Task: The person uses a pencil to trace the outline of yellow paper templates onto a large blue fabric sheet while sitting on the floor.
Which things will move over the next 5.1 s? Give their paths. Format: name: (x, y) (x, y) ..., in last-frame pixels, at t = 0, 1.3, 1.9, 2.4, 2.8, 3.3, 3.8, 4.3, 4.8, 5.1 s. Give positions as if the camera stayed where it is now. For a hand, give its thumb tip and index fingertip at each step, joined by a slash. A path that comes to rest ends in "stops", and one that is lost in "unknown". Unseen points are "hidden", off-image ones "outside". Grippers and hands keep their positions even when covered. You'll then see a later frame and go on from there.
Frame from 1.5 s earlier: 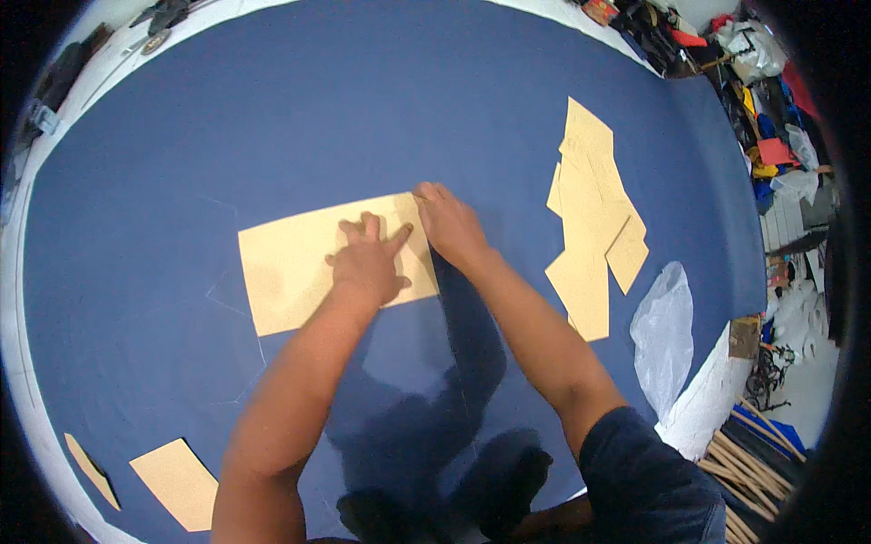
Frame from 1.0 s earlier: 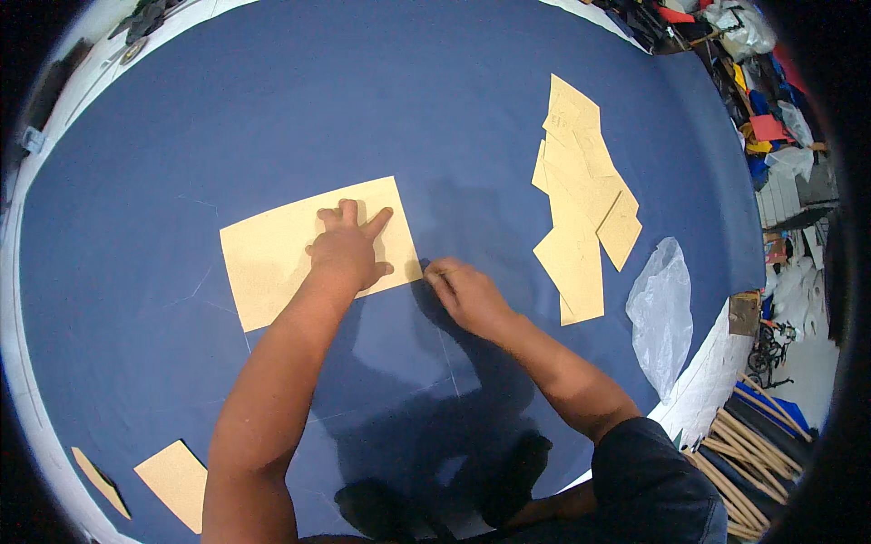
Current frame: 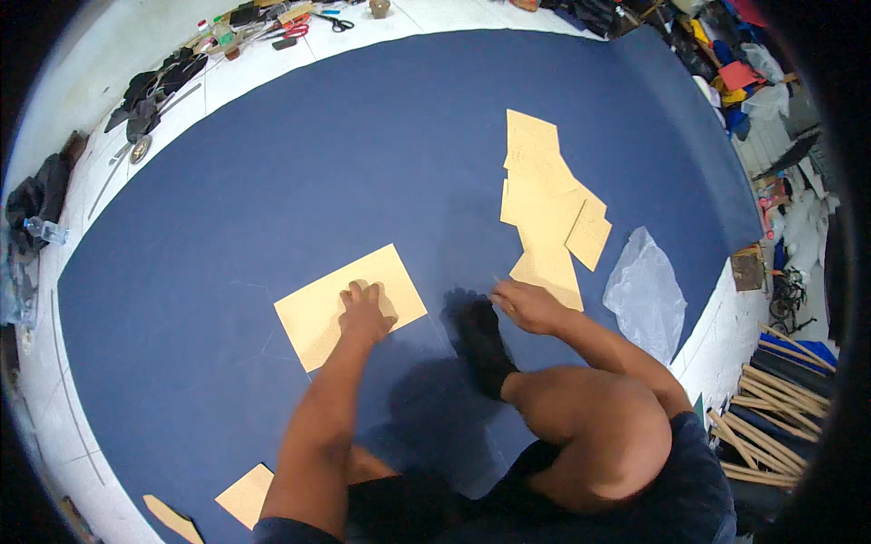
large rectangular yellow paper template: (350, 306) (361, 320) (329, 242) stops
yellow pencil: (497, 280) (417, 269) (395, 198) (395, 199) (395, 200) (397, 201) (395, 203) (397, 203) (405, 198) (407, 195)
left hand: (395, 321)/(376, 284) (375, 350)/(342, 346) (335, 270)/(304, 269) (330, 274)/(305, 273) (329, 277)/(303, 276) (337, 276)/(299, 276) unknown
right hand: (497, 302)/(497, 297) (424, 310)/(419, 282) (390, 222)/(390, 204) (392, 225)/(393, 209) (390, 225)/(391, 209) (389, 230)/(391, 209) (385, 230)/(389, 211) (387, 230)/(390, 210) (395, 224)/(398, 203) (399, 220)/(400, 200)

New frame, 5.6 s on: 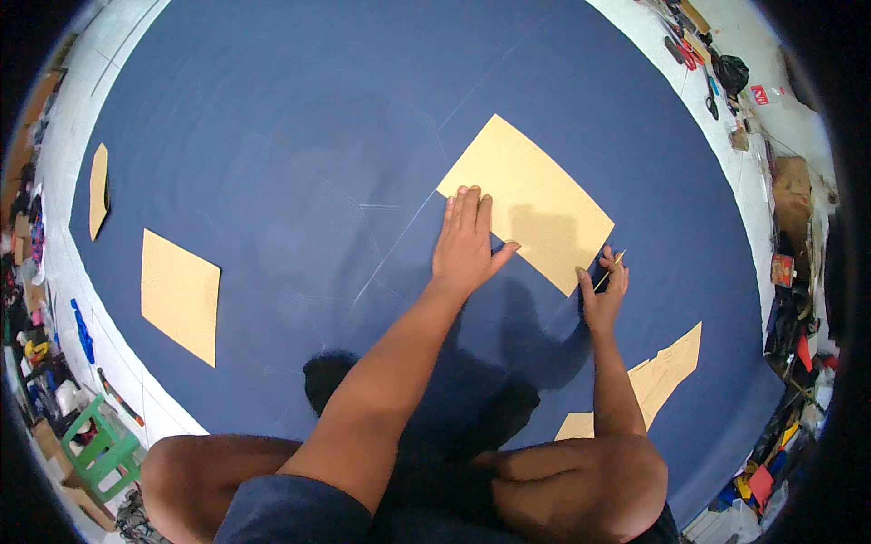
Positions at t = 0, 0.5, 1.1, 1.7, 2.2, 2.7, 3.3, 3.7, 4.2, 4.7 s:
large rectangular yellow paper template: (528, 205) (526, 204) (522, 203) (525, 211) (526, 210) (518, 210) (523, 210) (522, 211) (516, 213) (509, 205)
yellow pencil: (610, 269) (609, 270) (605, 268) (484, 155) (462, 164) (500, 120) (510, 111) (554, 159) (617, 237) (614, 232)
left hand: (516, 245)/(487, 197) (514, 242)/(487, 194) (518, 252)/(501, 190) (519, 256)/(499, 184) (523, 257)/(501, 196) (521, 260)/(506, 187) (519, 261)/(514, 187) (516, 259)/(509, 184) (509, 259)/(541, 194) (509, 237)/(558, 217)
right hand: (581, 272)/(601, 264) (581, 271)/(603, 264) (573, 270)/(597, 259) (482, 156)/(475, 154) (458, 168)/(456, 168) (498, 120)/(498, 120) (504, 111)/(504, 112) (548, 157)/(547, 154) (616, 234)/(612, 233) (613, 228)/(609, 227)

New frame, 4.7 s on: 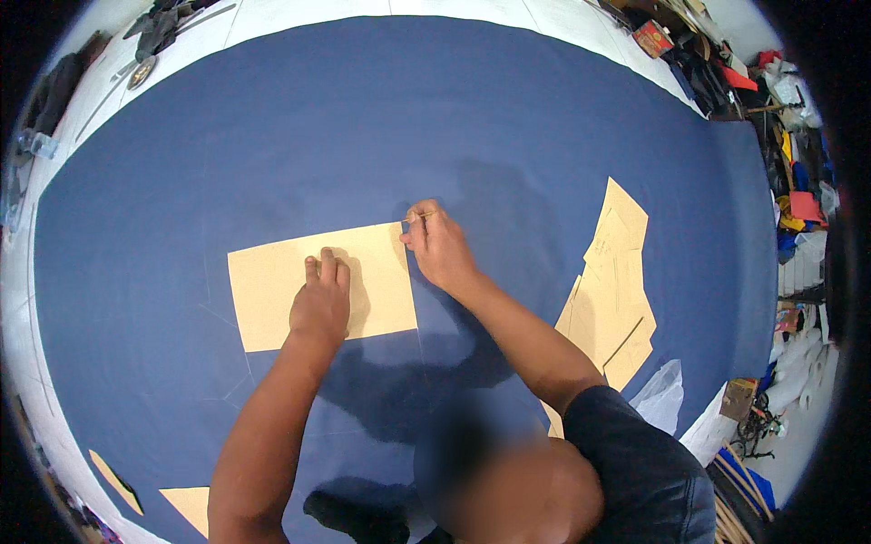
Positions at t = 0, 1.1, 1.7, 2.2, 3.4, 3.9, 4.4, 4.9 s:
large rectangular yellow paper template: (321, 286) (320, 282) (326, 290) (326, 290) (314, 185) stops
yellow pencil: (419, 216) (434, 328) (417, 459) (426, 457) hidden (440, 186) (430, 191) (433, 193)
left hand: (339, 314)/(361, 257) (331, 305)/(380, 253) (268, 412)/(252, 379) (250, 476)/(230, 457) (305, 242)/(277, 220) (299, 231)/(271, 212) stops
right hand: (413, 216)/(414, 216) (441, 338)/(435, 330) (428, 455)/(412, 457) (435, 453)/(397, 450) (357, 225)/(357, 188) (417, 196)/(427, 168) (402, 207)/(415, 175) (405, 208)/(418, 176)

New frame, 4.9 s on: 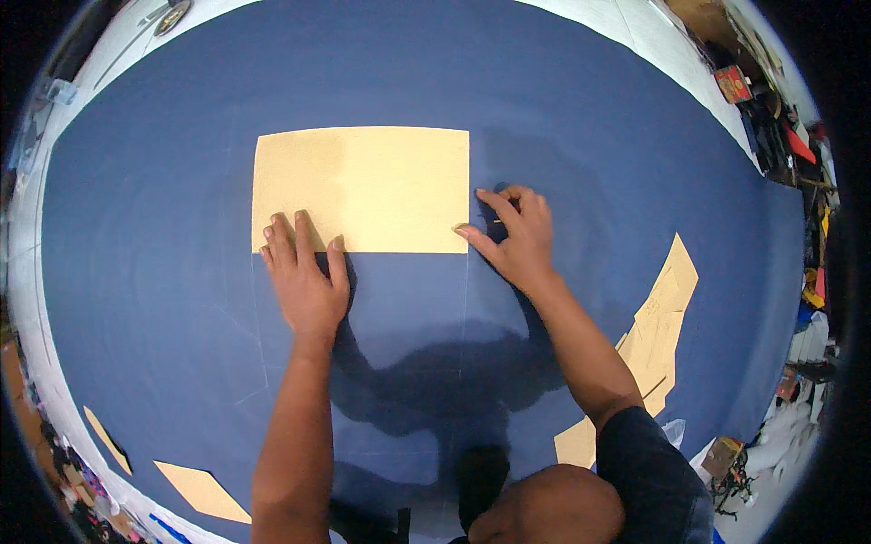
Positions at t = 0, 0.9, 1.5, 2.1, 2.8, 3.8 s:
yellow pencil: (498, 220) (503, 221) (506, 221) (442, 129) (255, 224) (268, 121)
left hand: (334, 243)/(298, 214) (348, 239)/(310, 215) (354, 248)/(299, 216) (355, 250)/(300, 219) (370, 246)/(317, 222) (369, 246)/(313, 219)
right hand: (462, 231)/(483, 196) (480, 228)/(496, 192) (467, 233)/(487, 197) (446, 106)/(429, 118) (249, 237)/(257, 233) (260, 128)/(271, 127)

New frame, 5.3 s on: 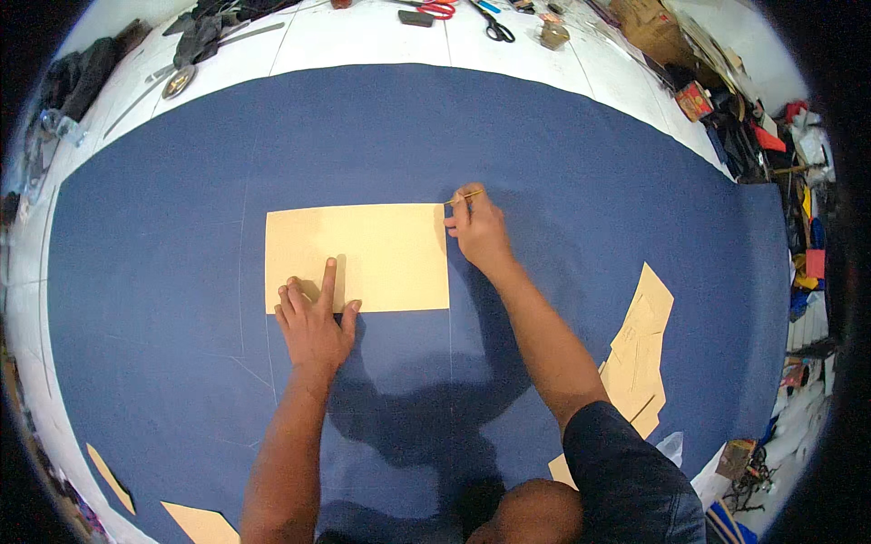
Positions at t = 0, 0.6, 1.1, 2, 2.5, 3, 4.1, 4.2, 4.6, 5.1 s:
large rectangular yellow paper template: (357, 257) (356, 255) (356, 253) (348, 169) stops
yellow pencil: (463, 197) (438, 206) (448, 306) (481, 230) (490, 229) (474, 173) (479, 174) stops
left hand: (354, 305)/(325, 267) (349, 298)/(380, 249) (349, 298)/(379, 250) (354, 209)/(319, 182) (366, 202)/(330, 177) stops
right hand: (456, 198)/(456, 197) (442, 216)/(444, 211) (458, 308)/(455, 297) (473, 235)/(474, 224) (473, 230)/(481, 222) (437, 193)/(465, 168) (440, 196)/(468, 169) (441, 195)/(468, 168) (447, 196)/(474, 168) (448, 195)/(477, 169)

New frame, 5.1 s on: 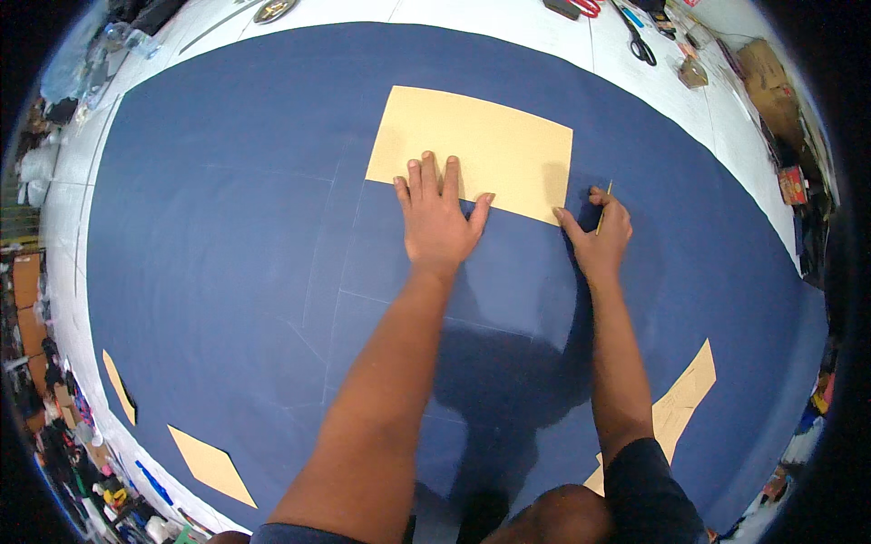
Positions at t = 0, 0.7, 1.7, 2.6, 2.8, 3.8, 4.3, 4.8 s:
yellow pencil: (604, 205) (605, 220) (584, 100) (380, 169) (395, 119) (495, 109) (592, 147) (586, 150)
left hand: (486, 196)/(450, 159) (476, 211)/(443, 170) (484, 219)/(448, 181) (499, 229)/(466, 194) (497, 215)/(462, 181) (491, 215)/(454, 177) (482, 219)/(447, 176) (478, 218)/(444, 176)
right hand: (561, 214)/(596, 197) (595, 216)/(595, 213) (613, 118)/(584, 112) (375, 172)/(377, 169) (391, 126)/(393, 124) (489, 113)/(491, 108) (577, 146)/(580, 145) (579, 150)/(583, 149)

